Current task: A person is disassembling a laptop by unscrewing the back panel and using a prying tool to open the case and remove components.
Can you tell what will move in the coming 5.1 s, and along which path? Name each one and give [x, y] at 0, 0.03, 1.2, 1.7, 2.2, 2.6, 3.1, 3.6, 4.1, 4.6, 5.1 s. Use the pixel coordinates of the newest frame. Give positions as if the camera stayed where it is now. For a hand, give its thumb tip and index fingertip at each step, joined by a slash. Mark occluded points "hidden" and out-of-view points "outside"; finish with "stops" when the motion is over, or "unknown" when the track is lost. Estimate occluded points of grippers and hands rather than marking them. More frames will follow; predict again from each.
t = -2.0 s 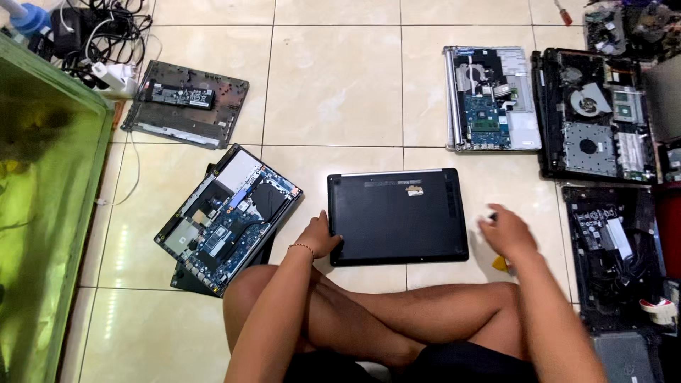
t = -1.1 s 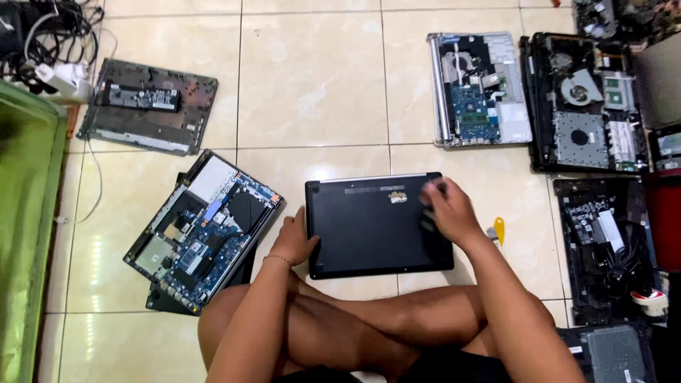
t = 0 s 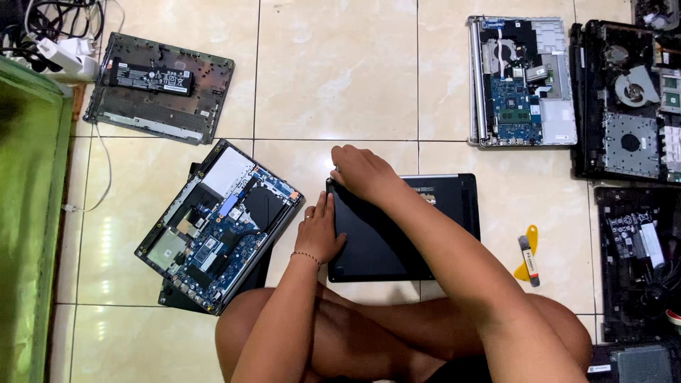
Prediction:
left hand: [344, 237]/[329, 197] [344, 237]/[329, 197] [344, 237]/[330, 196] [345, 238]/[333, 198] [335, 198]/[318, 183] [327, 185]/[327, 192] [322, 182]/[325, 181] [324, 189]/[319, 185] stops
right hand: [334, 174]/[339, 167] [334, 174]/[339, 168] [333, 181]/[327, 170] [331, 175]/[332, 180] [335, 179]/[339, 184] [330, 177]/[331, 178] [324, 177]/[313, 164] [324, 191]/[308, 172] [319, 180]/[306, 167] [326, 182]/[309, 162] [327, 180]/[315, 163]

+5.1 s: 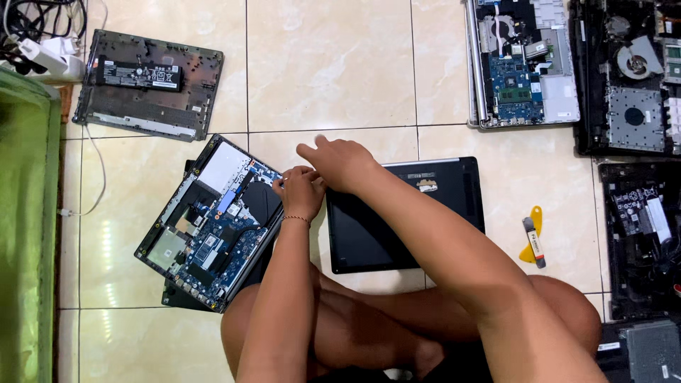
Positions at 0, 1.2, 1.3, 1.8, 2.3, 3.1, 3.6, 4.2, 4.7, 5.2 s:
left hand: [323, 183]/[321, 180] [324, 191]/[319, 194] [318, 196]/[314, 198] [315, 200]/[309, 201] [344, 186]/[344, 169] [369, 206]/[367, 176] [378, 173]/[375, 176] [378, 169]/[379, 161] [382, 169]/[379, 157] [381, 178]/[374, 162]
right hand: [324, 170]/[310, 153] [387, 155]/[386, 154] [393, 158]/[397, 158] [392, 158]/[398, 156] [385, 168]/[384, 167] [389, 168]/[391, 167] [382, 165]/[378, 167] [372, 159]/[381, 155] [376, 167]/[371, 157] [372, 161]/[377, 154]

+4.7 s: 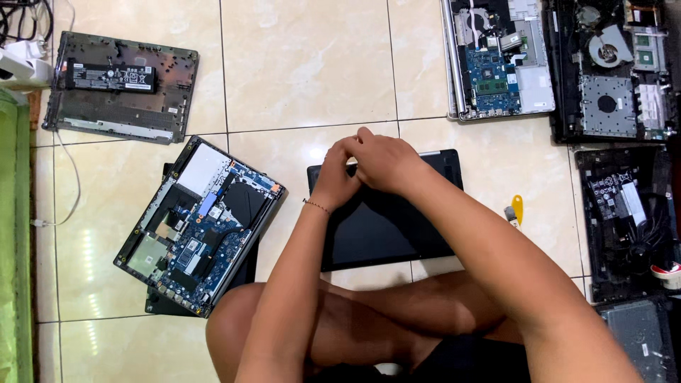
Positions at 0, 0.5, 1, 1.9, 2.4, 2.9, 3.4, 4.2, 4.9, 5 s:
small screwdriver with black handle: hidden hidden hidden hidden hidden hidden [387, 156] [434, 154] [421, 160] [418, 160]
left hand: [366, 165]/[363, 153] [366, 174]/[358, 159] [351, 181]/[349, 172] [354, 180]/[353, 167] [355, 179]/[355, 169] [358, 178]/[355, 170] [350, 171]/[348, 169] [302, 205]/[292, 203] [319, 182]/[314, 172] [339, 184]/[338, 165]
right hand: [360, 163]/[354, 153] [355, 157]/[360, 150] [359, 162]/[361, 150] [364, 163]/[356, 154] [363, 163]/[357, 153] [364, 159]/[367, 155] [381, 152]/[390, 152] [433, 152]/[442, 150] [421, 155]/[426, 156] [419, 157]/[425, 159]

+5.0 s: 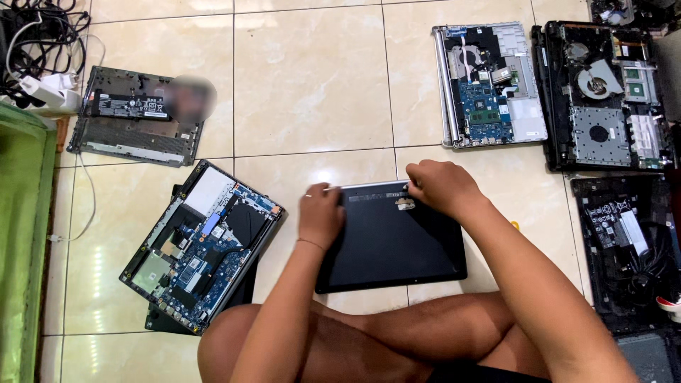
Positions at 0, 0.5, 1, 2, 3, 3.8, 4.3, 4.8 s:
left hand: [336, 207]/[336, 189] [387, 242]/[389, 209] [388, 242]/[390, 209] [404, 227]/[395, 192] [405, 229]/[395, 189] [405, 229]/[399, 194] [395, 201]/[395, 189] [395, 194]/[398, 189]
right hand: [411, 183]/[418, 185] [414, 179]/[421, 183] [410, 182]/[417, 182] [411, 185]/[410, 178] [412, 180]/[405, 160] stops

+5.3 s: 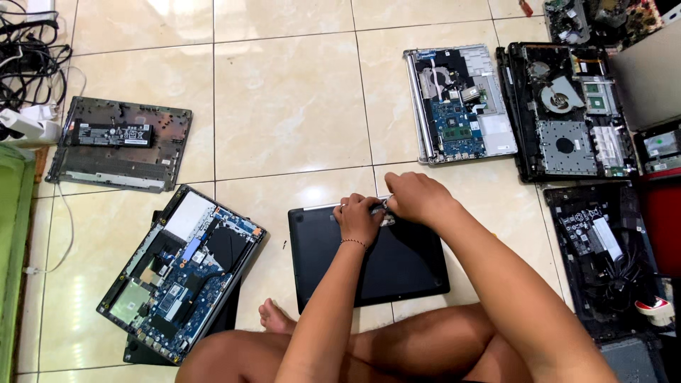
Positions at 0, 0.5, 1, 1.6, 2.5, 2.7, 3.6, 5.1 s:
small screwdriver with black handle: [385, 202] [415, 188] [407, 194] [408, 191] [453, 186] [452, 186] [437, 189] [438, 188]
left hand: [382, 212]/[380, 205] [377, 212]/[377, 210] [379, 215]/[377, 206] [382, 212]/[380, 205] [277, 249]/[265, 250] [279, 250]/[269, 249] [374, 234]/[372, 208] [400, 279]/[391, 232]
right hand: [392, 198]/[391, 189] [415, 188]/[417, 188] [407, 194]/[410, 191] [408, 191]/[412, 189] [453, 185]/[459, 185] [453, 186]/[460, 186] [439, 184]/[434, 176] [443, 180]/[450, 177]

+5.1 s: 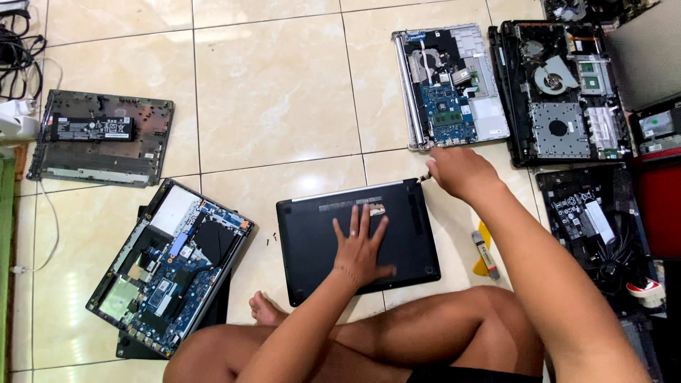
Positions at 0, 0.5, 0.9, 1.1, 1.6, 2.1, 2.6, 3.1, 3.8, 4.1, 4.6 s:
small screwdriver with black handle: [428, 173] [426, 164] [429, 149] [429, 146] [421, 146] [415, 154] [425, 144] [438, 146] [444, 153] [402, 177] [391, 184]
left hand: [390, 266]/[382, 219] [375, 288]/[392, 236] [376, 270]/[391, 221] [375, 272]/[390, 223] [369, 273]/[386, 225] [375, 272]/[386, 226] [380, 267]/[385, 226] [382, 260]/[382, 218] [383, 258]/[382, 217] [372, 198]/[373, 190] [355, 197]/[356, 194]
right hand: [432, 165]/[440, 162] [428, 164]/[430, 153] [435, 149]/[435, 141] [433, 146]/[438, 139] [422, 145]/[426, 128] [417, 150]/[415, 130] [429, 137]/[434, 137] [438, 145]/[438, 145] [458, 148]/[452, 151] [423, 167]/[417, 170] [406, 171]/[403, 184]

